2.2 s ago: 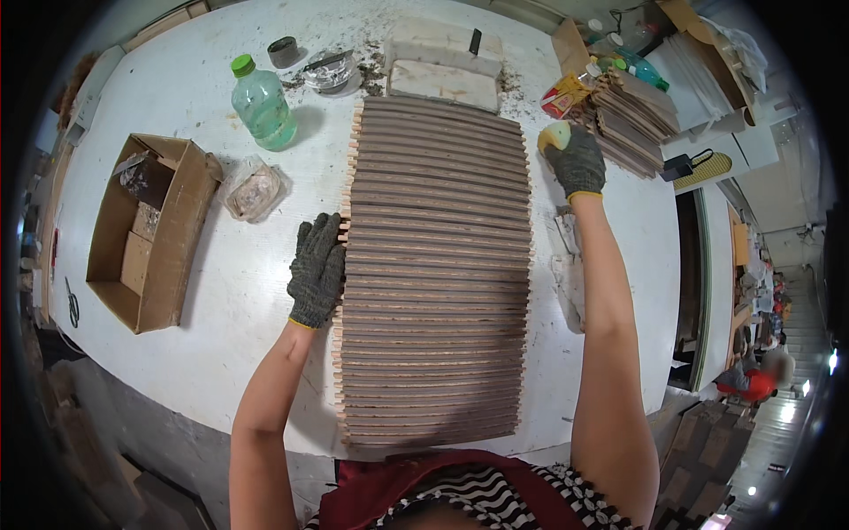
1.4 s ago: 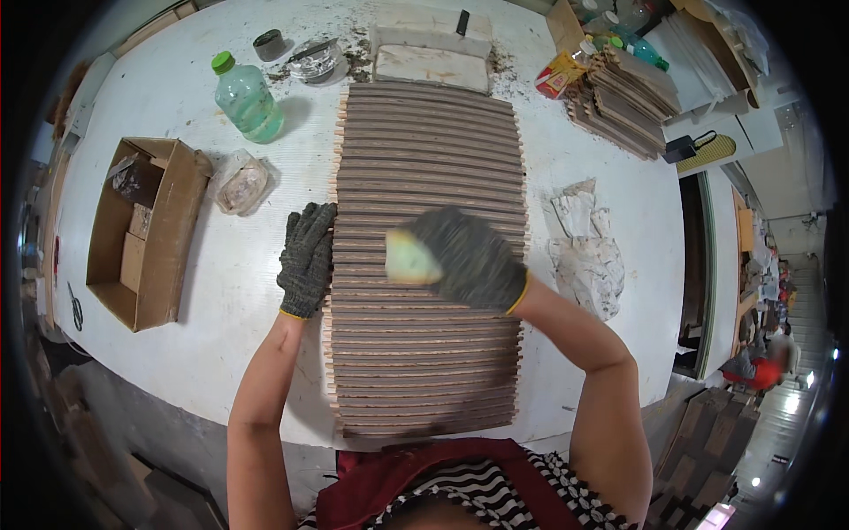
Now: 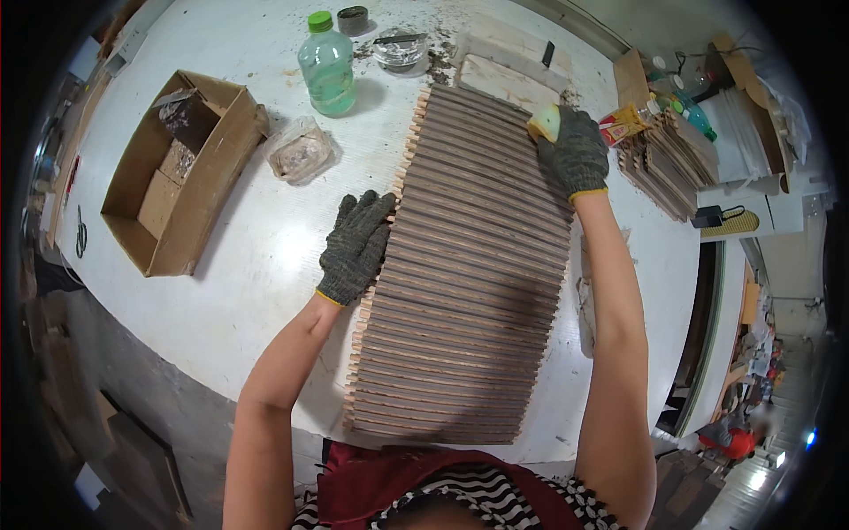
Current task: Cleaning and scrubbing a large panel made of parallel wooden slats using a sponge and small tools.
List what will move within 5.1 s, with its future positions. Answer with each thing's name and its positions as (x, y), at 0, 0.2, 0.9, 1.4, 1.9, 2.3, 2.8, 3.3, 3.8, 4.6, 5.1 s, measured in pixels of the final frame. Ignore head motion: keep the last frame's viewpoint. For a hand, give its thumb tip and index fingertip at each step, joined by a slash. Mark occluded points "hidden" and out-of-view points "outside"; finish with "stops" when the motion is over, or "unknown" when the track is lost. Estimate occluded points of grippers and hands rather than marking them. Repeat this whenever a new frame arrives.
yellow-green sponge: (544, 125) (430, 172) (472, 97) (410, 95) (451, 86) (609, 167) (592, 156) (446, 89) (604, 157) (597, 152) (480, 183)
left hand: (385, 224)/(394, 199) (383, 226)/(390, 200) (386, 225)/(393, 199) (385, 226)/(392, 200) (379, 227)/(385, 200) (398, 113)/(399, 98) (417, 121)/(415, 95) (413, 117)/(416, 98) unknown
right hand: (527, 130)/(542, 107) (436, 180)/(448, 143) (463, 111)/(480, 89) (405, 108)/(426, 79) (449, 99)/(479, 78) (620, 168)/(612, 158) (606, 156)/(596, 143) (442, 102)/(477, 76) (592, 150)/(616, 147) (584, 147)/(606, 143) (488, 201)/(505, 164)

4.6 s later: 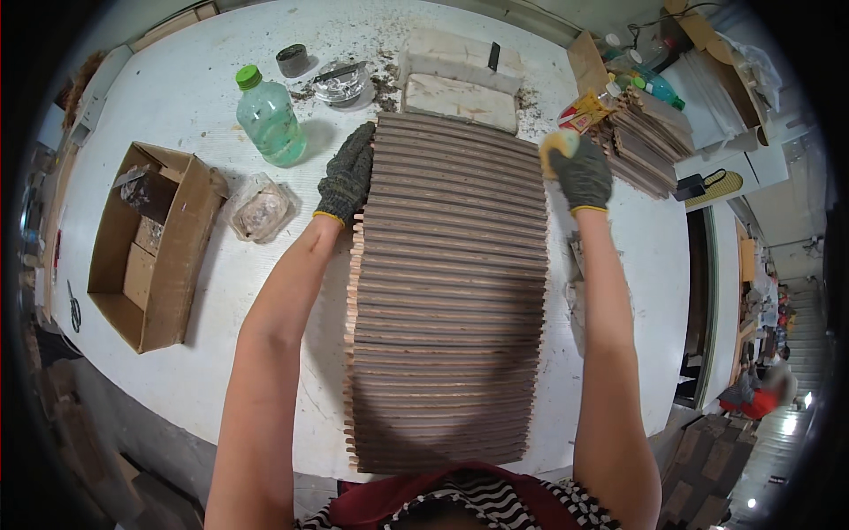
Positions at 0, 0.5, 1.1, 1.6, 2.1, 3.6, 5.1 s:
yellow-green sponge: (558, 150) (439, 211) (412, 193) (404, 304) (420, 364) (473, 418) (395, 385)
left hand: (367, 149)/(367, 128) (369, 147)/(368, 127) (350, 159)/(348, 137) (331, 226)/(328, 196) (308, 324)/(302, 290) (384, 457)/(339, 416) (389, 452)/(327, 408)
right hand: (544, 148)/(567, 139) (451, 227)/(461, 187) (420, 214)/(428, 182) (419, 314)/(411, 271) (429, 376)/(420, 336) (485, 414)/(490, 383) (402, 398)/(391, 369)

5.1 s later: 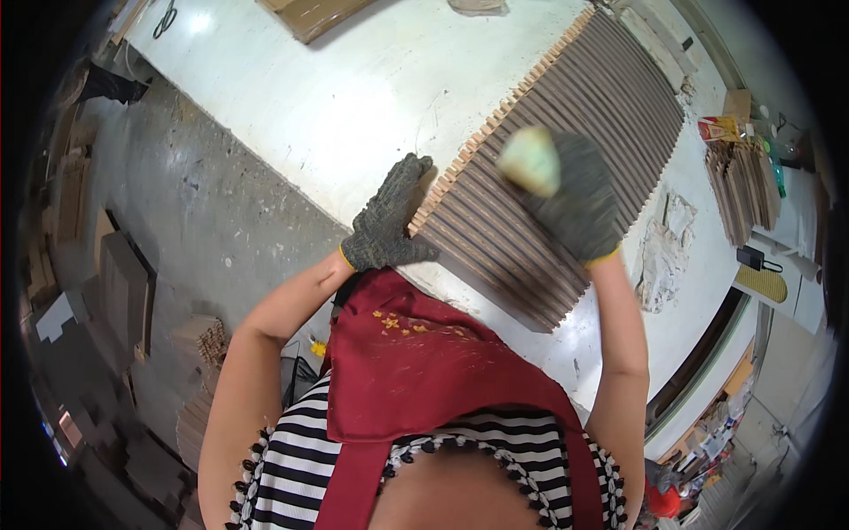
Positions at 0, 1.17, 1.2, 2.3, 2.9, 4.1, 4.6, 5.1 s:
yellow-green sponge: (529, 160) (467, 268) (464, 270) (456, 255) (541, 285) (540, 353) (538, 347) (544, 341)
right hand: (523, 179)/(541, 142) (468, 288)/(479, 245) (479, 282)/(493, 242) (450, 266)/(492, 237) (523, 287)/(564, 284) (525, 355)/(562, 352) (518, 354)/(558, 341) (533, 351)/(571, 338)

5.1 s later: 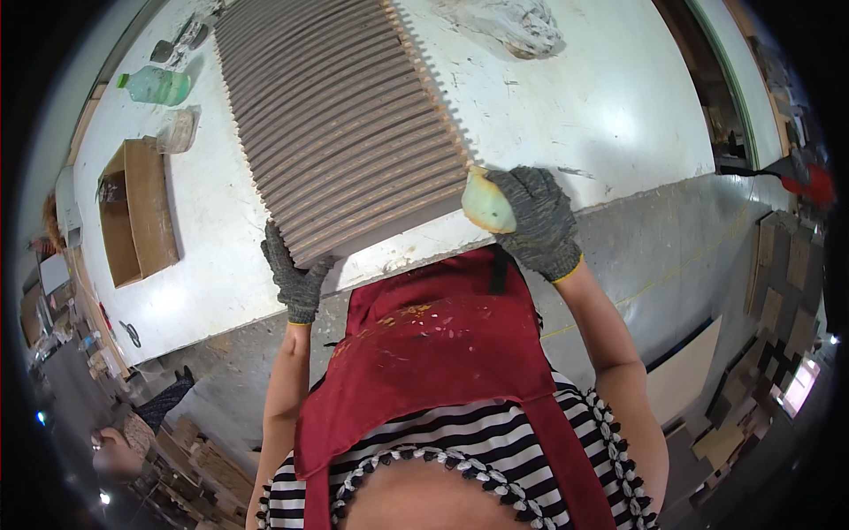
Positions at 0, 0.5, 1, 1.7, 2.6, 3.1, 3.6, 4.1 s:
yellow-green sponge: (487, 201) (500, 150) (451, 122) (416, 86) (382, 19) outside outside outside
left hand: (334, 256)/(276, 223) (340, 258)/(278, 223) (342, 259)/(281, 227) (349, 268)/(285, 233) (351, 269)/(285, 235) (352, 271)/(289, 238) stops
right hand: (497, 218)/(500, 169) (501, 174)/(487, 129) (465, 125)/(440, 91) (430, 86)/(392, 56) (396, 27)/outside outside outside outside

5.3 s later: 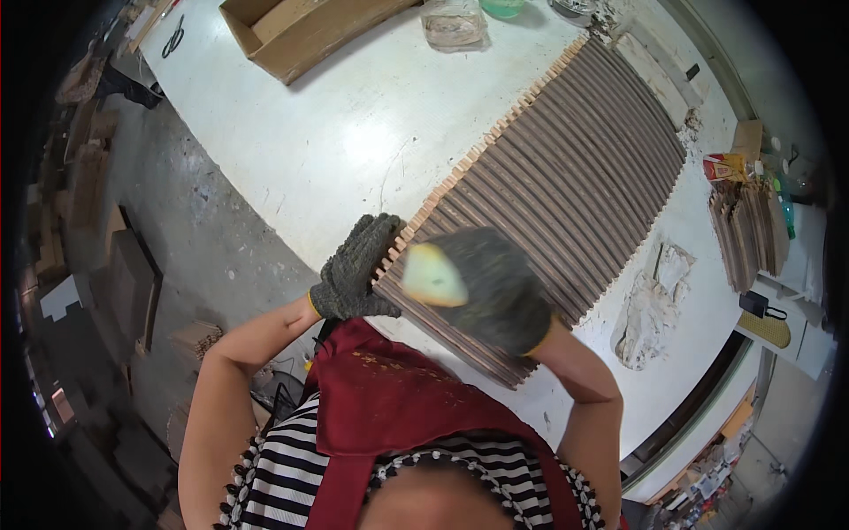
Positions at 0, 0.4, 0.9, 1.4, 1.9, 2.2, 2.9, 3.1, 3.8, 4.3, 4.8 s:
yellow-green sponge: (432, 274) (452, 189) (429, 206) (449, 185) (480, 187) (601, 121) (500, 251) (574, 208) (663, 241) (583, 184) (549, 137)
left hand: (400, 310)/(392, 225) (406, 309)/(385, 218) (409, 305)/(382, 216) (404, 309)/(390, 224) (398, 314)/(404, 241) stops
right hand: (438, 294)/(437, 243) (440, 216)/(452, 172) (426, 231)/(424, 193) (448, 200)/(453, 162) (492, 193)/(493, 152) (581, 140)/(606, 107) (523, 248)/(533, 212) (574, 223)/(589, 194) (644, 248)/(671, 229) (576, 210)/(595, 180) (549, 160)/(566, 122)

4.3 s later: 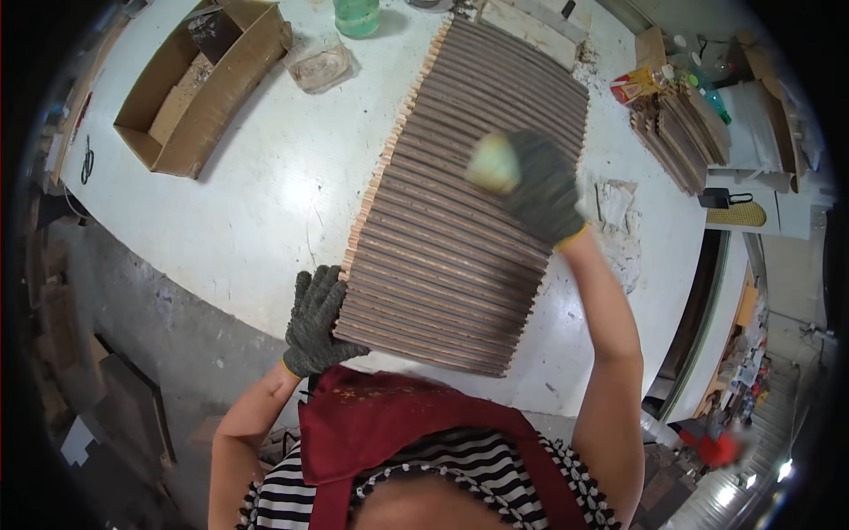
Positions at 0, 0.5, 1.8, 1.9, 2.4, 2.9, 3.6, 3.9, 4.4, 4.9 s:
yellow-green sponge: (492, 163) (443, 132) (468, 53) (456, 50) (466, 30) (477, 34) (462, 20) (579, 80) (453, 77) (475, 103)
left hand: (369, 346)/(345, 280) (368, 349)/(344, 282) (423, 86)/(432, 64) (425, 86)/(434, 64) (424, 87)/(431, 65) (426, 86)/(439, 52) (420, 87)/(433, 54) stops
right hand: (495, 190)/(501, 155) (451, 154)/(453, 112) (473, 66)/(472, 27) (465, 61)/(462, 23) (459, 48)/(463, 16) (479, 46)/(488, 17) (459, 29)/(480, 11) (567, 77)/(579, 72) (460, 91)/(478, 54) (487, 120)/(504, 79)

